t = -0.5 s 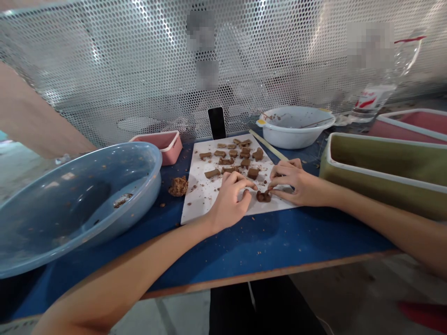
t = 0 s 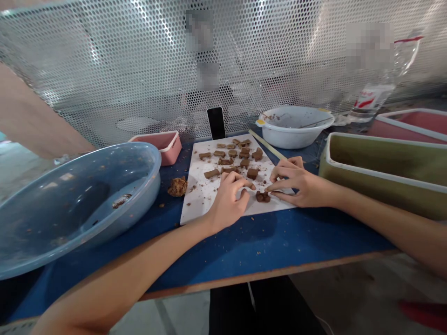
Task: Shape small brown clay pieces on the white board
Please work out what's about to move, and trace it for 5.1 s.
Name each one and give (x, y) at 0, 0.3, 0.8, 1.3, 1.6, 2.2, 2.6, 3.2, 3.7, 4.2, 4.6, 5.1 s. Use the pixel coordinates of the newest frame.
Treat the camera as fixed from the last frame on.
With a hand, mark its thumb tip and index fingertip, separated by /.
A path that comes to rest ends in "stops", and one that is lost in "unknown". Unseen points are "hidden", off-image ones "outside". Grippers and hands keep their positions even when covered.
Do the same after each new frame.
right hand: (272, 192)/(267, 194) (272, 192)/(266, 196) (267, 188)/(269, 190) (268, 191)/(265, 192) (267, 191)/(266, 194) (270, 194)/(264, 193) (269, 201)/(268, 198) stops

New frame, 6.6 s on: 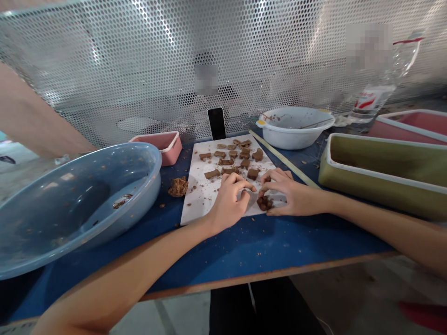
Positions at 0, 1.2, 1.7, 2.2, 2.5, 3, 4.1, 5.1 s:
lumpy brown clay cluster: (264, 202) (264, 204) (264, 202) (265, 202) (266, 202) (267, 208) (253, 167) (253, 177)
small brown clay piece: (253, 189) (252, 188) (252, 188) (239, 181) (239, 181) (240, 182) (237, 184) (238, 186)
left hand: (244, 191)/(254, 194) (244, 191)/(254, 194) (244, 191)/(254, 193) (239, 189)/(246, 177) (239, 190)/(245, 178) (240, 190)/(247, 181) (249, 181)/(248, 187) (245, 191)/(251, 190)
right hand: (264, 215)/(260, 198) (266, 208)/(260, 204) (265, 212)/(257, 198) (266, 216)/(260, 199) (266, 212)/(262, 202) (270, 218)/(265, 206) (255, 164)/(245, 159) (250, 185)/(247, 163)

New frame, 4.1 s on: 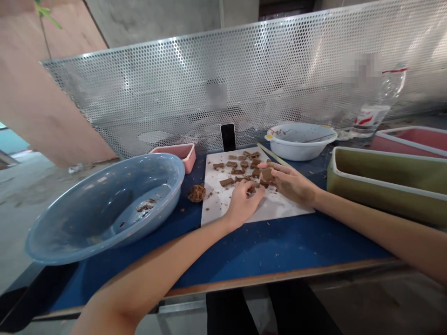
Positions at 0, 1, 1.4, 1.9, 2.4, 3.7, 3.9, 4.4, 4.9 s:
lumpy brown clay cluster: (267, 174) (266, 183) (267, 185) (268, 187) (267, 189) (264, 196) stops
left hand: (263, 187)/(261, 193) (259, 196)/(264, 195) (258, 189)/(255, 198) (265, 181)/(249, 198) (258, 180)/(251, 196) (251, 189)/(253, 201) (248, 187)/(253, 193) (257, 195)/(260, 194) (264, 203)/(262, 192)
right hand: (269, 171)/(258, 168) (265, 190)/(261, 171) (265, 192)/(260, 173) (266, 195)/(261, 171) (266, 195)/(261, 174) (263, 200)/(256, 177) (263, 200)/(256, 178) (271, 196)/(270, 197) (270, 195)/(268, 198)

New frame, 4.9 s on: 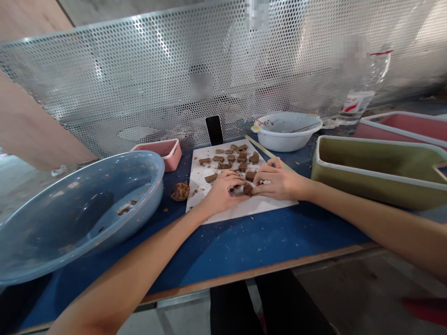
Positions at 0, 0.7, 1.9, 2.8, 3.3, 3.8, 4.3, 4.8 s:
left hand: (250, 198)/(248, 187) (248, 196)/(246, 185) (230, 185)/(241, 180) (232, 191)/(251, 189) (231, 191)/(250, 189) (232, 191)/(249, 190) (256, 200)/(248, 178) (253, 196)/(250, 180)

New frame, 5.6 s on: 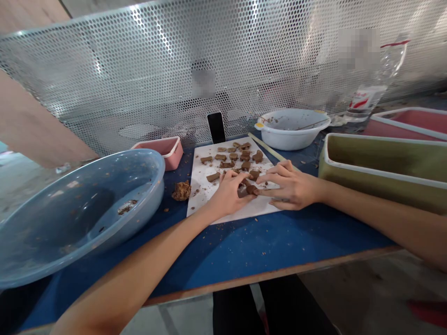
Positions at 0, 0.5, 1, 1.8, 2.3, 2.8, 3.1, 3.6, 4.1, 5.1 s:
right hand: (268, 201)/(253, 193) (265, 198)/(252, 191) (263, 198)/(251, 193) (262, 197)/(253, 193) (263, 195)/(256, 194) (259, 186)/(252, 186) (261, 195)/(254, 194) (260, 203)/(253, 195) (260, 202)/(258, 201) (259, 181)/(251, 177)

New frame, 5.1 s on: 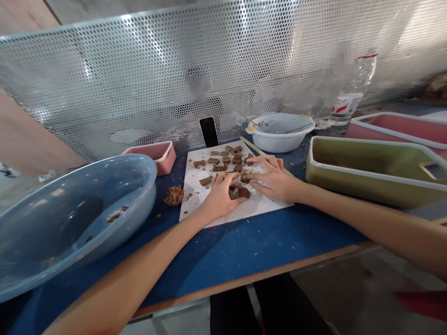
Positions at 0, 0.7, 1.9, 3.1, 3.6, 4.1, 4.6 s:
left hand: (246, 199)/(240, 174) (247, 199)/(241, 173) (248, 199)/(240, 174) (249, 199)/(239, 173) (233, 180)/(234, 173) (222, 178)/(227, 172) (212, 177)/(215, 170)
right hand: (251, 183)/(243, 179) (251, 182)/(250, 184) (252, 178)/(249, 176) (254, 185)/(244, 181) (256, 189)/(245, 184) (255, 189)/(249, 185) (240, 177)/(249, 174)

